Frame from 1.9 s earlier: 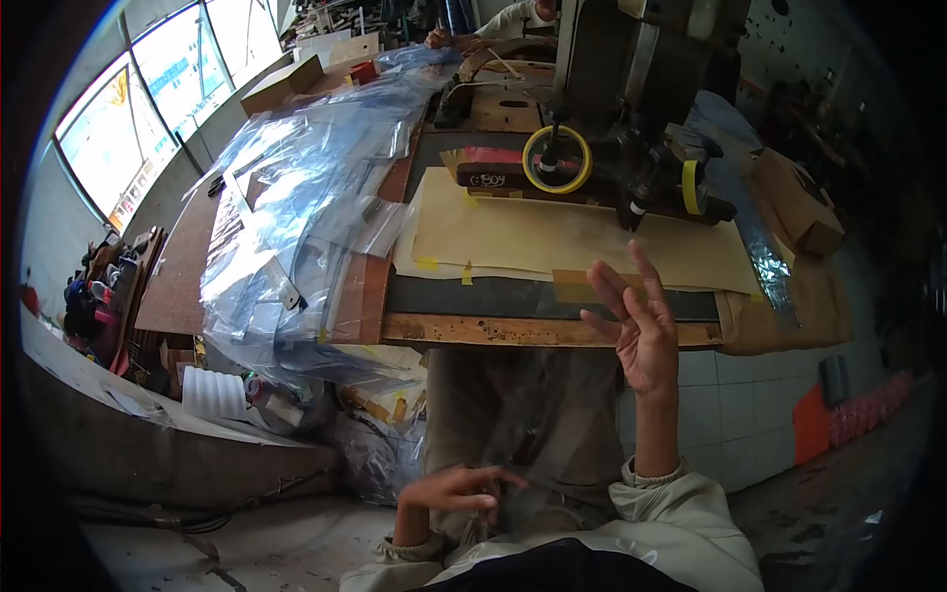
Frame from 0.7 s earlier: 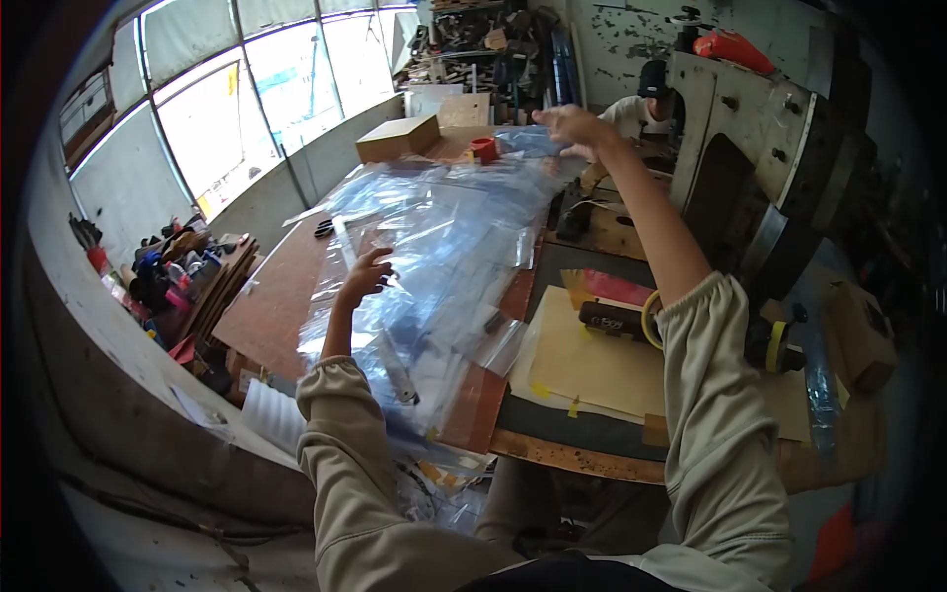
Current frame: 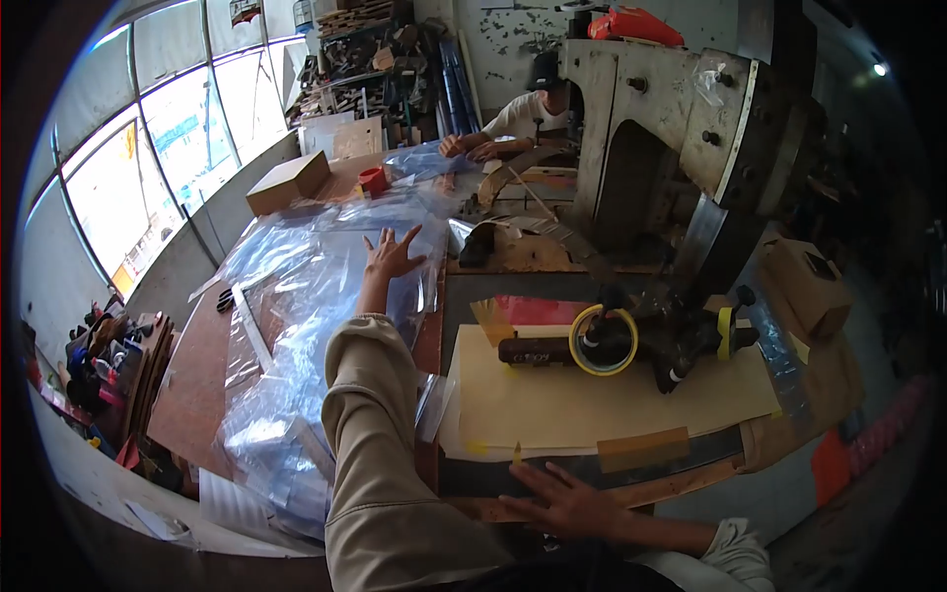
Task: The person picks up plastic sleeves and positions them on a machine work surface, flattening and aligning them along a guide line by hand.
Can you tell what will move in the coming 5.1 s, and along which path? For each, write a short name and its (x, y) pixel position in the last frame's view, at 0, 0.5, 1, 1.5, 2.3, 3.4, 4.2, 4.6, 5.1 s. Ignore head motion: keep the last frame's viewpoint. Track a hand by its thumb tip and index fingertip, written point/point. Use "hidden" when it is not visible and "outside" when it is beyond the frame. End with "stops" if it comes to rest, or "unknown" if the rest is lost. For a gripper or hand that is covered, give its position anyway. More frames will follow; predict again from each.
clear plastic sleeve: hidden hidden hidden hidden (765, 322) (769, 341) (788, 364) hidden (643, 508)
left hand: (424, 259)/(418, 226) (373, 223)/(361, 212) (353, 211)/(347, 199) (427, 422)/(424, 378) (483, 479)/(466, 454) (486, 481)/(471, 457) (487, 484)/(472, 462) (627, 519)/(630, 480) (625, 489)/(630, 469)
right hand: (530, 521)/(503, 494) (523, 510)/(496, 487) (521, 512)/(499, 492) (773, 405)/(777, 400) (787, 387)/(811, 390) (800, 405)/(815, 407) (816, 427)/(820, 418) unknown

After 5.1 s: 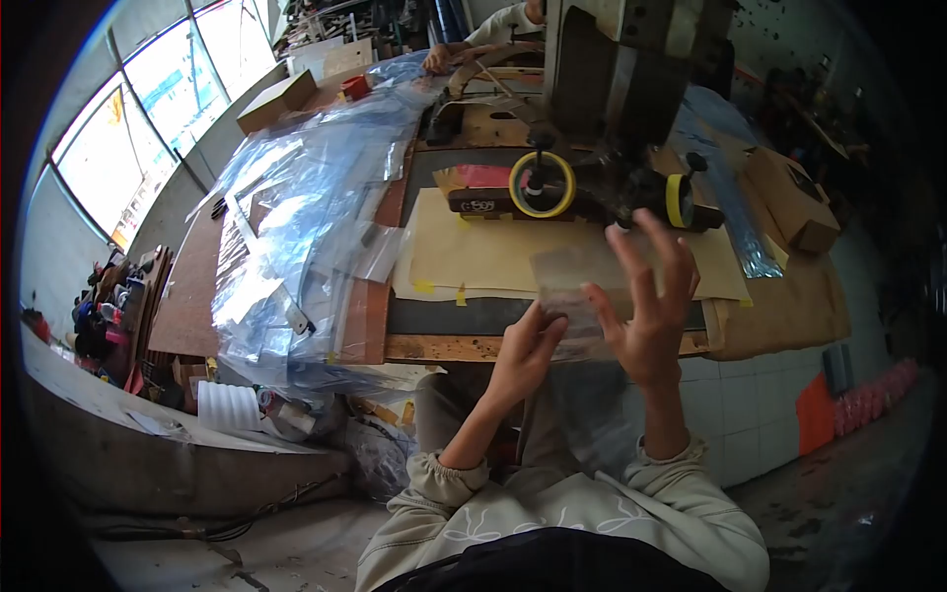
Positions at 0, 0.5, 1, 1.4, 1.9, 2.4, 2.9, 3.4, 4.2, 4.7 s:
clear plastic sleeve: (586, 358) (570, 366) (548, 370) stops
left hand: (559, 324)/(565, 305) (536, 343)/(540, 326) (531, 335)/(514, 300) (533, 311)/(533, 273) (539, 318)/(524, 266) (542, 317)/(529, 268) (537, 314)/(529, 275) (532, 319)/(544, 278) (534, 317)/(542, 288) (530, 310)/(532, 278)
right hand: (600, 279)/(620, 230) (598, 316)/(628, 269) (557, 307)/(561, 279) (559, 307)/(563, 282) (565, 314)/(567, 290) (562, 316)/(564, 278) (562, 317)/(560, 278) (561, 309)/(559, 281) (555, 301)/(558, 280) (551, 306)/(553, 283)

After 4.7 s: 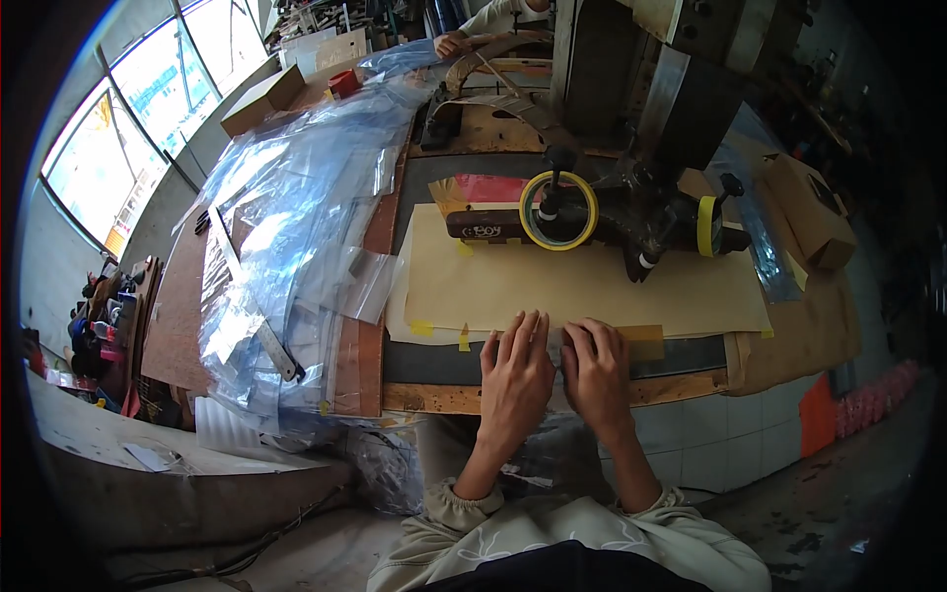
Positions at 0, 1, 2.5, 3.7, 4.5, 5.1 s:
left hand: (542, 358)/(545, 322) (549, 363)/(556, 335) (548, 357)/(543, 346) (552, 376)/(524, 336) (576, 395)/(552, 330) (579, 392)/(554, 334)
right hand: (566, 351)/(569, 326) (568, 349)/(568, 330) (566, 358)/(581, 357) (573, 382)/(567, 370) (603, 355)/(595, 352) (602, 353)/(593, 354)

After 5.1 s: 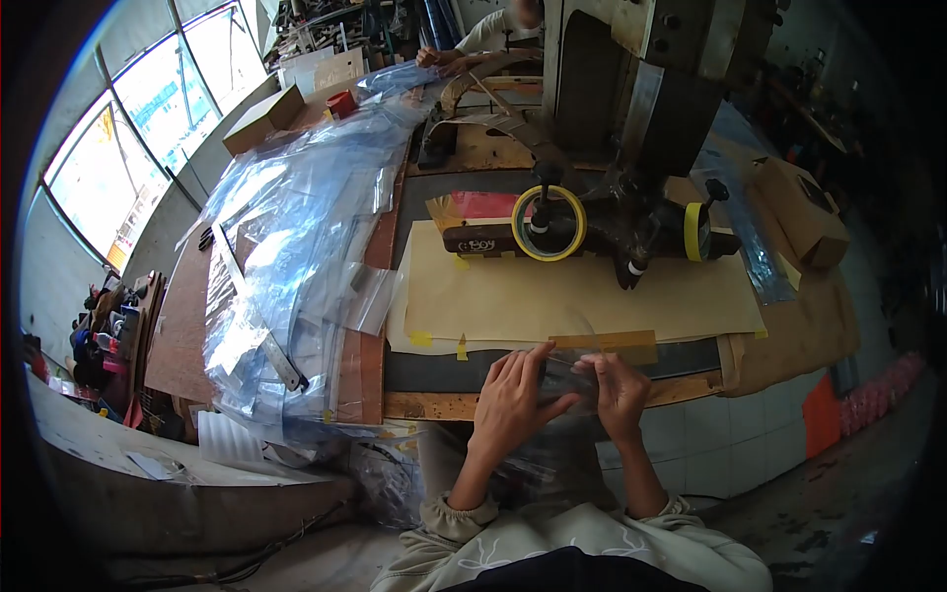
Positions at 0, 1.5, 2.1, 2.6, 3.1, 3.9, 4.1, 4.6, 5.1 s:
clear plastic sleeve: (565, 423) (562, 425) (578, 428) (576, 435) (583, 433) (570, 441) (571, 441) (559, 444) (544, 446)
left hand: (574, 396)/(548, 340) (546, 411)/(516, 356) (548, 398)/(538, 370) (579, 442)/(574, 404) (583, 447)/(561, 426) (558, 423)/(547, 383) (569, 436)/(553, 388) (545, 391)/(535, 375) (553, 423)/(538, 372)
right hand: (595, 358)/(586, 359) (602, 366)/(593, 367) (608, 370)/(601, 377) (593, 380)/(591, 377) (614, 327)/(606, 332) (593, 362)/(614, 314) (607, 347)/(619, 319) (595, 353)/(597, 344) (573, 325)/(573, 323)

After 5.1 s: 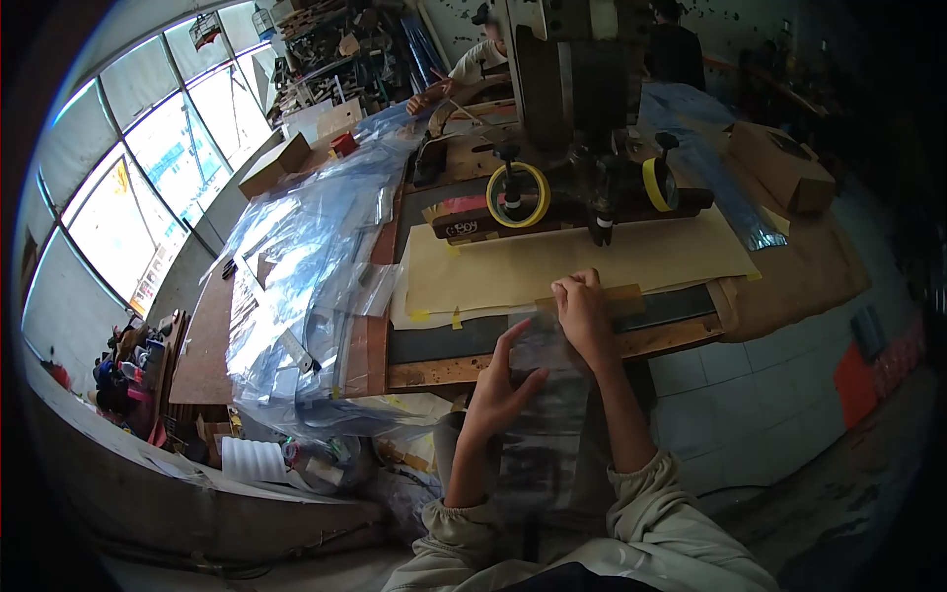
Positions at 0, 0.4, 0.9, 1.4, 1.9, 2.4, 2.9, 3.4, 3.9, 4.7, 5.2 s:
clear plastic sleeve: (543, 403) (548, 380) (554, 373) (553, 367) (555, 366) (558, 371) (552, 371) (555, 373) (552, 375) stops
left hand: (545, 371)/(524, 325) (536, 366)/(536, 334) (530, 357)/(537, 335) (531, 346)/(538, 324) (535, 345)/(539, 320) (539, 341)/(519, 298) (538, 327)/(526, 290) (537, 327)/(523, 291) (535, 322)/(524, 289) (539, 323)/(531, 294) (537, 323)/(531, 294)
right hand: (554, 283)/(557, 284) (548, 279)/(550, 279) (549, 272)/(552, 273) (549, 265)/(553, 268) (551, 264)/(554, 264) (549, 264)/(551, 266) (560, 324)/(572, 292) (564, 330)/(567, 307) (568, 323)/(569, 305) stops

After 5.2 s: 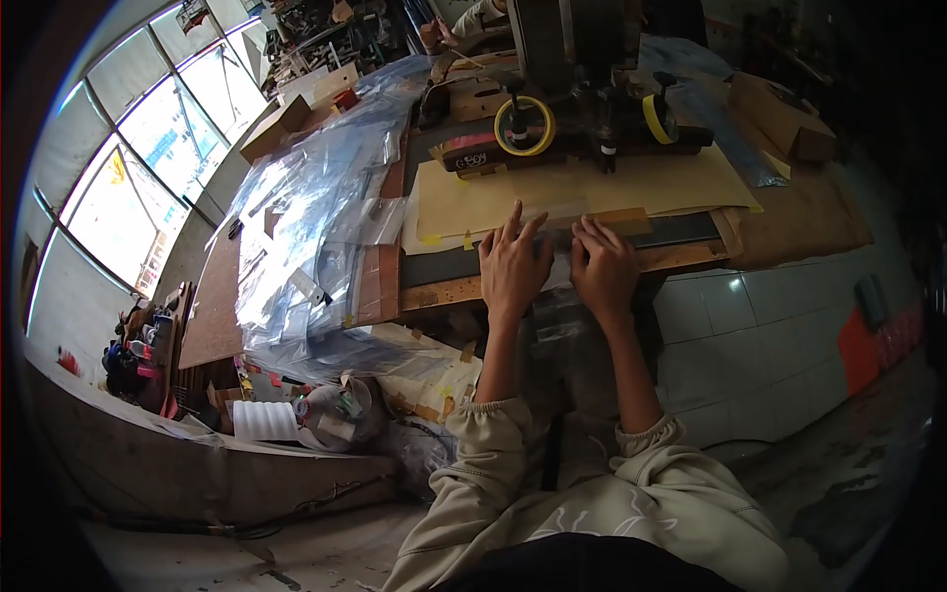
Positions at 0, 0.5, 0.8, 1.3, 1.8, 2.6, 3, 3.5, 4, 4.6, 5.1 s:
clear plastic sleeve: (561, 296) (561, 298) (561, 297) (561, 297) (562, 298) (559, 291) (569, 299) (574, 304) (578, 328) (583, 269) (583, 258)
left hand: (547, 242)/(540, 214) (546, 242)/(542, 221) (545, 241)/(542, 221) (545, 241)/(542, 221) (546, 240)/(542, 222) (510, 275)/(505, 263) (546, 293)/(550, 307) (546, 275)/(538, 307) (550, 337)/(567, 352) (577, 353)/(579, 368) (575, 335)/(576, 351)
right hand: (579, 240)/(579, 227) (578, 241)/(578, 227) (578, 241)/(578, 227) (578, 240)/(579, 227) (577, 241)/(579, 227) (579, 241)/(579, 226) (574, 250)/(576, 229) (577, 239)/(577, 228) (589, 274)/(594, 264) (556, 197)/(550, 177) (562, 198)/(555, 179)

